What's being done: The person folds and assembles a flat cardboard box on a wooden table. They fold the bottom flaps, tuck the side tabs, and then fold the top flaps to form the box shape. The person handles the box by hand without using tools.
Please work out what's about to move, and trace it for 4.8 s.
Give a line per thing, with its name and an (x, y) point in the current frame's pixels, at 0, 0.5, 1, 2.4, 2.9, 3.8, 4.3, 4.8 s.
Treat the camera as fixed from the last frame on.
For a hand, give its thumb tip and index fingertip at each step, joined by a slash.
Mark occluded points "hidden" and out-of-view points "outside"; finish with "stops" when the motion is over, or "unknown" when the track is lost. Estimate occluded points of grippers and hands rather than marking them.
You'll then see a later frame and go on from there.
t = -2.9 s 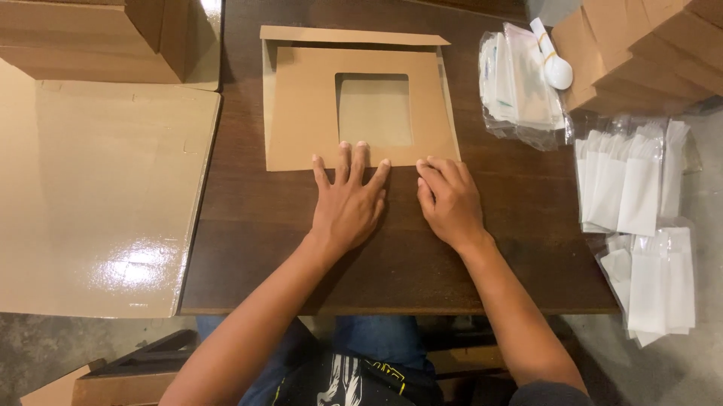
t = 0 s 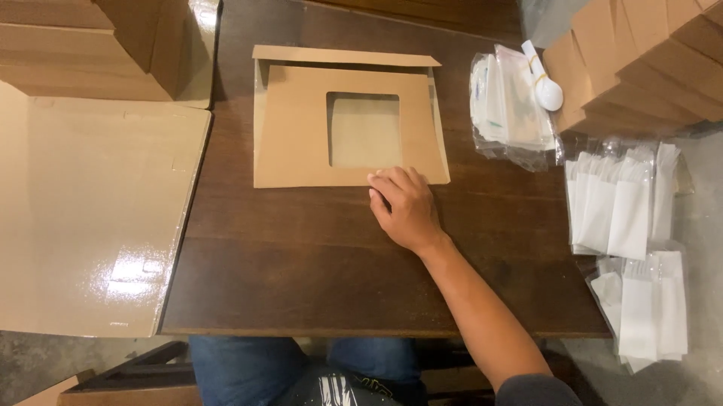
right hand: (371, 190)/(367, 183) (371, 190)/(366, 182) (372, 189)/(367, 180) (370, 195)/(369, 190) (414, 193)/(411, 187) (419, 188)/(417, 171) stops

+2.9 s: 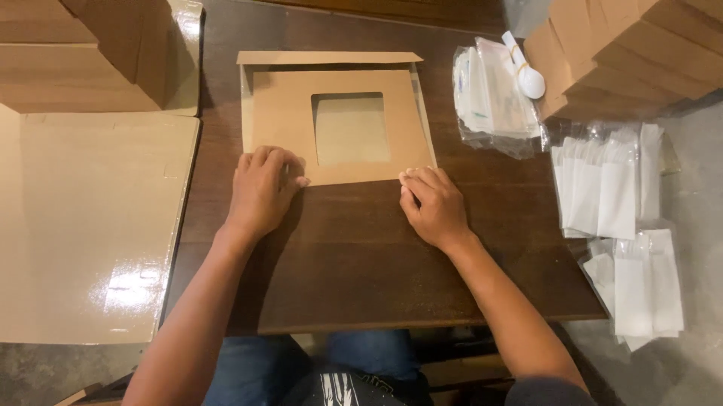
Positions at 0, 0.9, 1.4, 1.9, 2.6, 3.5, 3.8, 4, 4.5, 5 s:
brown cardboard box blank with window: (336, 120) (338, 117) (335, 118) (335, 118) (344, 116) (342, 120) (343, 117) (343, 118) (361, 117) (362, 177)
left hand: (306, 178)/(297, 165) (405, 177)/(382, 146) (326, 184)/(309, 156) (282, 187)/(261, 161) (302, 188)/(279, 160) (295, 183)/(292, 163) (299, 165)/(288, 140) (282, 128)/(242, 95) (298, 146)/(296, 127) (398, 306)/(409, 265)
right hand: (404, 188)/(401, 182) (408, 182)/(405, 165) (405, 185)/(404, 166) (404, 186)/(404, 167) (399, 186)/(401, 165) (398, 188)/(402, 165) (402, 185)/(409, 155) (415, 178)/(442, 137) (422, 176)/(465, 127) (442, 162)/(472, 129)

